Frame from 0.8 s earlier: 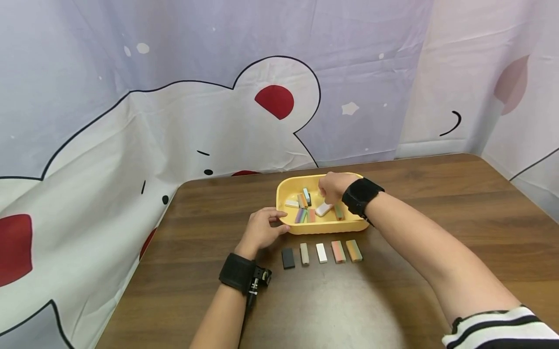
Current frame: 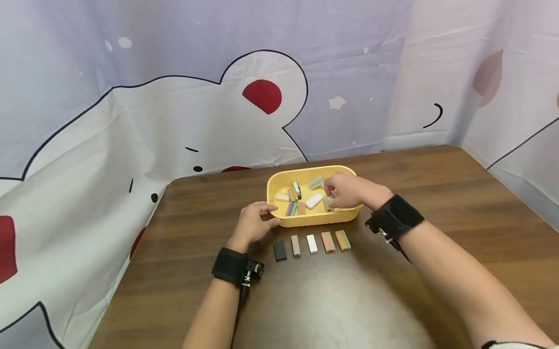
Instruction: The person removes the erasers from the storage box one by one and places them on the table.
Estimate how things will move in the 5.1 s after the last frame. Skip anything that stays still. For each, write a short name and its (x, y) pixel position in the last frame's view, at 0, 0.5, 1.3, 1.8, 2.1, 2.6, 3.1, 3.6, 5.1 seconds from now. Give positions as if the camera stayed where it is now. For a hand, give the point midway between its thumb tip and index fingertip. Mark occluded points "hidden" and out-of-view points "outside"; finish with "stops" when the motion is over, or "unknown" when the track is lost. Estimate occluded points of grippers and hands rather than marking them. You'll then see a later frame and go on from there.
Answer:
blue and pink striped eraser: (333, 193) (351, 212) (357, 237) stops
right hand: (334, 199) (348, 221) (357, 245) (353, 244) (353, 244) (352, 244) (354, 214) (325, 192) (333, 208)

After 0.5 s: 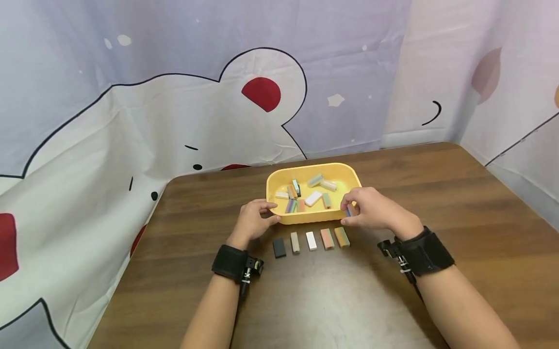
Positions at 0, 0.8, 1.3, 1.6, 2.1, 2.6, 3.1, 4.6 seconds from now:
blue and pink striped eraser: (350, 209) (356, 234) stops
right hand: (347, 218) (355, 241) (352, 241) (352, 241) (351, 240) (353, 211) (324, 189) (332, 205)

